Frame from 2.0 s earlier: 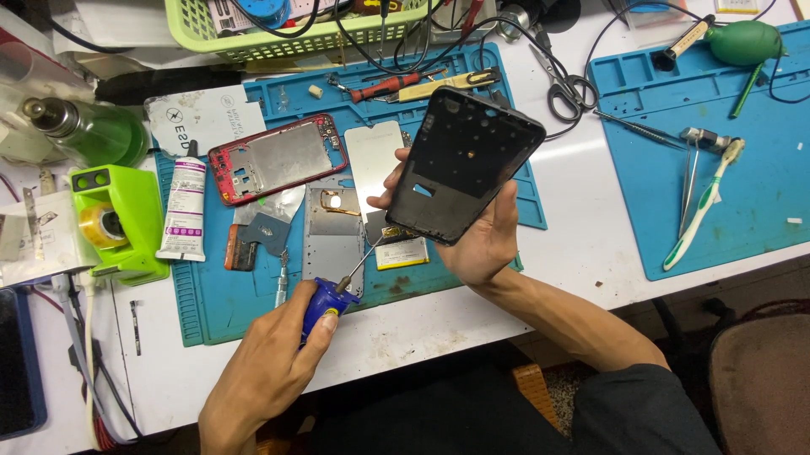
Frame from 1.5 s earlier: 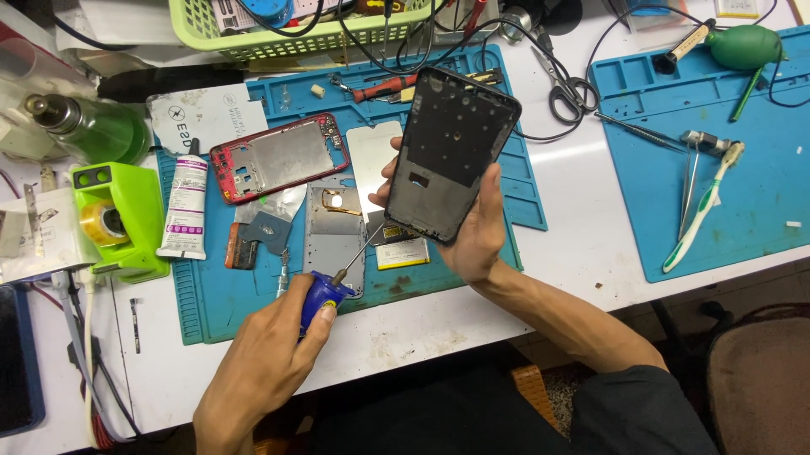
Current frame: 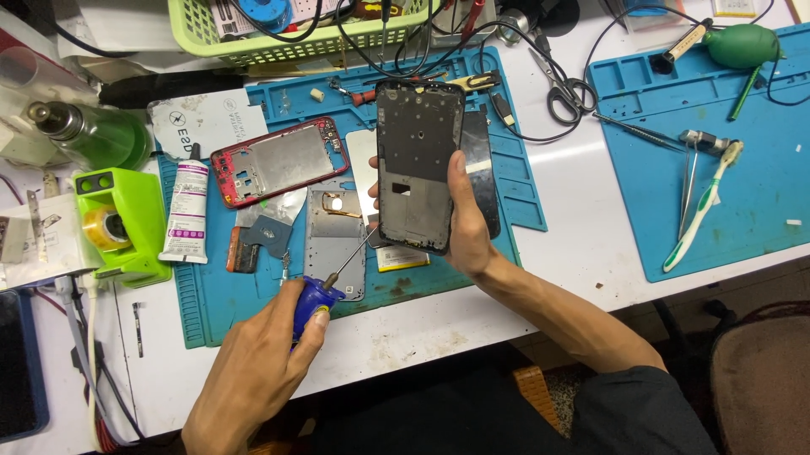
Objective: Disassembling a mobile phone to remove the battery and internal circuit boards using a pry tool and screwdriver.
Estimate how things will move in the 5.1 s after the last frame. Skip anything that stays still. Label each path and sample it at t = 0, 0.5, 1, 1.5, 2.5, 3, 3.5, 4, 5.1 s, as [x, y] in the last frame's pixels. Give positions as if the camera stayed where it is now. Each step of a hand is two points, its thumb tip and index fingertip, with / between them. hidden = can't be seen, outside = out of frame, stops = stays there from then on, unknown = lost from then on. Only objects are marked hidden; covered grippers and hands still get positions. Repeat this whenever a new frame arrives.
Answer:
black phone mid-frame: [419, 166] [420, 167] [419, 168] [410, 173] [400, 183] [400, 182] [409, 182] [404, 188] [397, 201]
blue rotary glue remover tool: [314, 302] [316, 295] [319, 295] [314, 294] [309, 294] [310, 293] [323, 284] [316, 284] [299, 278]
left hand: [325, 315]/[309, 287] [326, 309]/[311, 284] [329, 310]/[314, 287] [327, 308]/[312, 283] [319, 308]/[306, 282] [319, 307]/[305, 283] [335, 298]/[319, 272] [328, 299]/[310, 267] [310, 293]/[295, 260]
right hand: [459, 154]/[374, 159] [459, 161]/[377, 160] [462, 157]/[373, 163] [456, 156]/[369, 166] [446, 167]/[362, 178] [447, 169]/[364, 177] [453, 180]/[369, 169] [458, 186]/[367, 179] [449, 199]/[357, 197]

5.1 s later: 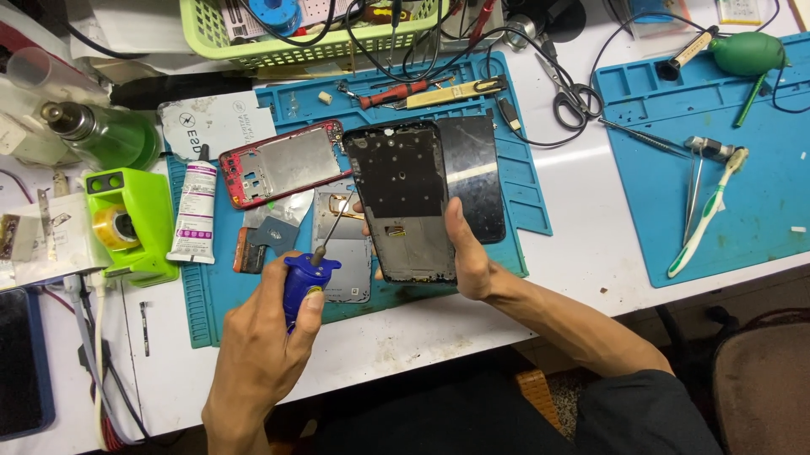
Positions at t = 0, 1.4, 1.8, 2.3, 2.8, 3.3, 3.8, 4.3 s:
black phone mid-frame: [404, 203] [395, 216] [392, 219] [392, 219] [398, 230] [400, 250] [400, 256] [400, 241]
blue rotary glue remover tool: [305, 279] [284, 273] [279, 275] [275, 276] [227, 295] [210, 317] stops
left hand: [316, 294]/[301, 261] [296, 288]/[280, 257] [289, 290]/[274, 257] [284, 289]/[267, 252] [239, 318]/[217, 271] [227, 349]/[201, 279] [232, 348]/[207, 279] [225, 343]/[201, 285]
right hand: [457, 202]/[364, 199] [444, 206]/[355, 222] [444, 217]/[358, 227] [441, 213]/[356, 229] [431, 205]/[370, 245] [430, 215]/[372, 255] stops

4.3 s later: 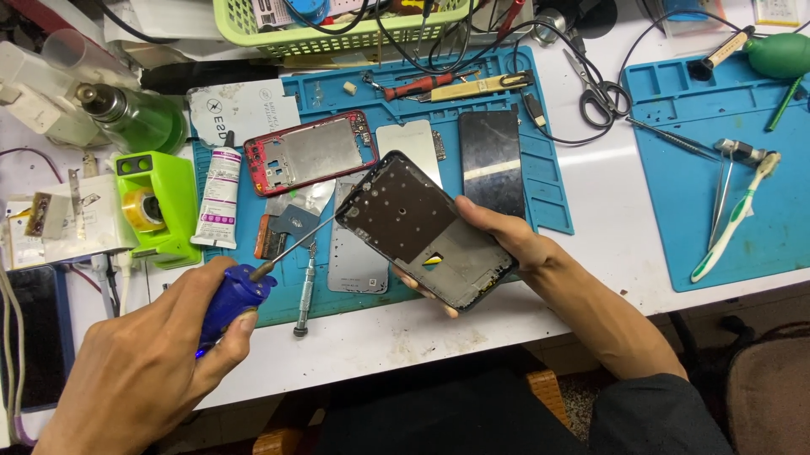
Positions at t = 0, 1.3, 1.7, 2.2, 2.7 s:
black phone mid-frame: [424, 230] [414, 220] [416, 228] [411, 249] [411, 252]
blue rotary glue remover tool: [235, 296] [249, 278] [257, 284] stops
left hand: [249, 323]/[227, 266] [268, 302]/[234, 250] [274, 311]/[245, 257] stops
right hand: [456, 203]/[390, 242] [449, 199]/[378, 246] [453, 196]/[378, 247] [443, 218]/[374, 261] [444, 225]/[377, 262]

